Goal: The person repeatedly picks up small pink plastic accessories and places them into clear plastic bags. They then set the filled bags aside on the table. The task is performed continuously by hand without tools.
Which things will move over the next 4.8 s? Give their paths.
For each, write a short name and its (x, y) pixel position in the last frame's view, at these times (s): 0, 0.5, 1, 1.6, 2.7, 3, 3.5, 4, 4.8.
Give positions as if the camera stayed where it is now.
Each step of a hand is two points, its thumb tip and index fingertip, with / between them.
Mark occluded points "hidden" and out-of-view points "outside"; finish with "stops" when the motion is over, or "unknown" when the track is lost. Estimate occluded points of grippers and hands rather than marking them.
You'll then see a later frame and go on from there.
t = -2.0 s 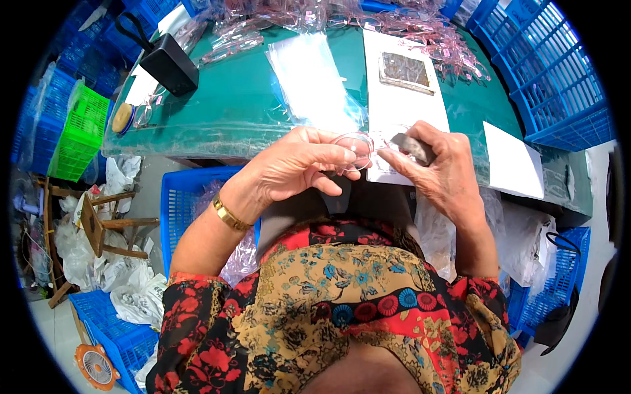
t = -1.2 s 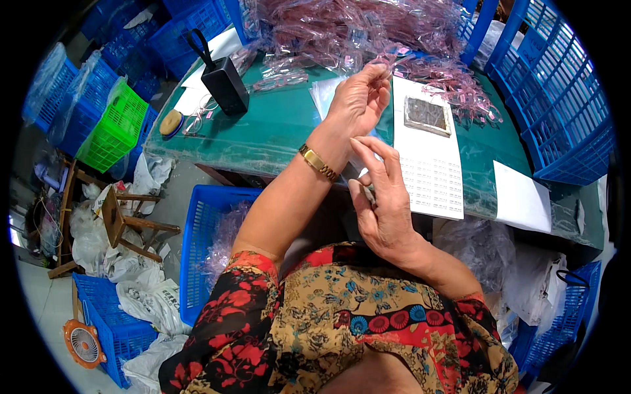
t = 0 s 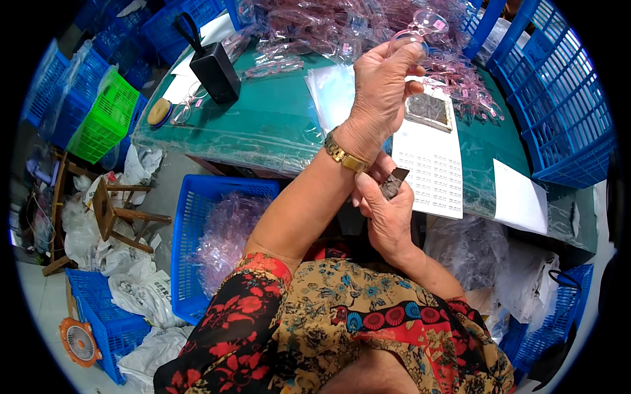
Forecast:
pink-framed eyeglasses: (417, 33) (429, 46) (446, 54) (409, 67) (385, 161) (385, 161) (434, 137) (433, 141) (430, 146)
clear plastic bag: hidden hidden hidden hidden hidden hidden hidden (335, 108) (316, 105)
small gray metal blade: (393, 183) (390, 188) (396, 185) (396, 193) (444, 175) (445, 177) (479, 170) (477, 172) (470, 198)
left hand: (417, 46)/(420, 47) (432, 62)/(426, 46) (445, 69)/(447, 66) (393, 85)/(400, 79) (358, 147)/(368, 137) (357, 138)/(364, 130) (335, 106)/(299, 117) (315, 103)/(308, 121) (309, 96)/(328, 109)
right hand: (360, 175)/(363, 145) (354, 183)/(372, 142) (366, 183)/(366, 148) (375, 196)/(369, 156) (423, 170)/(416, 169) (424, 172)/(419, 169) (462, 159)/(456, 156) (460, 161)/(455, 159) (448, 181)/(452, 178)

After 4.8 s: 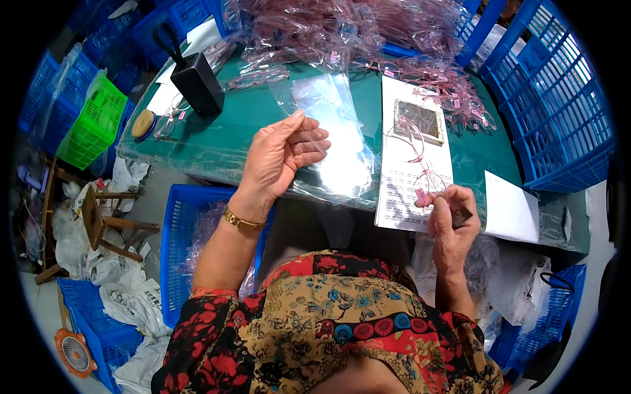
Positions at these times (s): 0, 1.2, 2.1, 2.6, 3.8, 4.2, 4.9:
pink-framed eyeglasses: (420, 163) (377, 180) (358, 190) (304, 209) hidden hidden hidden
clear plastic bag: (301, 120) (360, 139) (354, 176) (303, 207) hidden hidden hidden
pink-framed eyeglasses: hidden hidden hidden hidden (376, 66) (380, 54) (388, 197)
small gray metal blade: (460, 216) (418, 237) (412, 248) (373, 262) (480, 98) (479, 99) hidden
left hand: (293, 111)/(313, 124) (378, 143)/(388, 138) (335, 134)/(348, 127) (270, 132)/(274, 153) (362, 69)/(365, 60) (375, 60)/(366, 58) (376, 181)/(382, 190)
right hand: (438, 199)/(442, 195) (394, 220)/(419, 191) (389, 226)/(379, 205) (343, 256)/(337, 223) (472, 92)/(468, 99) (463, 91)/(463, 92) (471, 155)/(471, 168)

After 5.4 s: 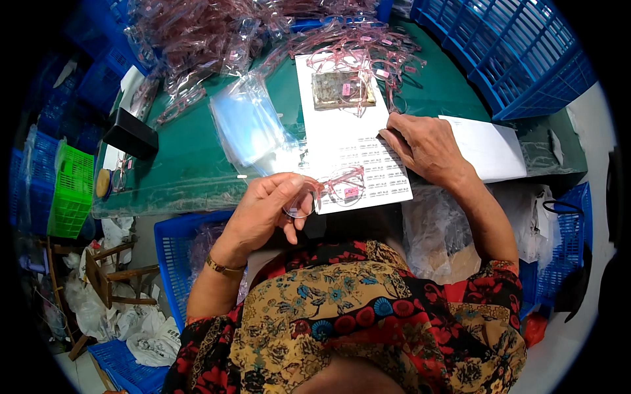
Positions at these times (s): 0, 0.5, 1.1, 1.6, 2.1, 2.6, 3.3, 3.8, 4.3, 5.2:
pink-framed eyeglasses: (325, 191) (324, 187) (316, 192) (317, 192) (316, 191) (316, 191) (316, 190) (322, 185) (308, 181) (360, 118)
small gray metal blade: hidden hidden (339, 193) (341, 192) (340, 191) (339, 192) (339, 192) (373, 155) (359, 164) (405, 134)
left hand: (298, 175)/(318, 188) (293, 175)/(323, 181) (296, 178)/(326, 183) (295, 178)/(325, 182) (296, 177)/(325, 181) (295, 178)/(325, 182) (301, 196)/(325, 182) (296, 198)/(319, 179) (292, 193)/(305, 175) (229, 121)/(220, 138)
right hand: (386, 134)/(399, 132) (350, 169)/(364, 170) (322, 200)/(342, 190) (323, 199)/(344, 189) (320, 199)/(342, 191) (321, 200)/(344, 190) (320, 199)/(344, 189) (342, 164)/(363, 151) (336, 171)/(330, 165) (381, 123)/(380, 123)

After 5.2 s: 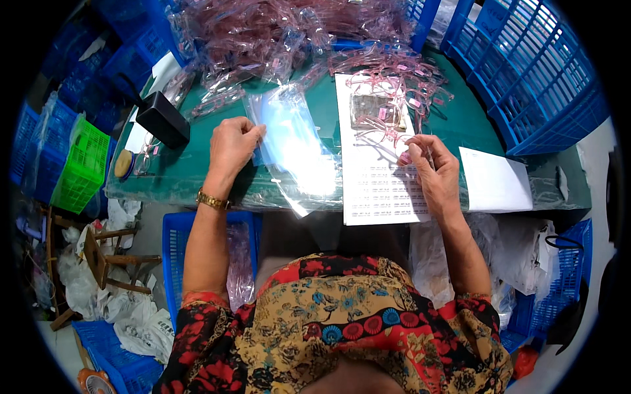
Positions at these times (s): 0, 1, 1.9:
pink-framed eyeglasses: (391, 141) (366, 159) (344, 169)
clear plastic bag: (282, 128) (260, 132) (310, 124)
small gray metal blade: (430, 161) hidden (390, 205)
left hand: (265, 124)/(253, 140) (248, 125)/(268, 130) (300, 137)/(330, 137)
right hand: (410, 148)/(408, 147) (401, 187)/(396, 172) (366, 191)/(372, 157)

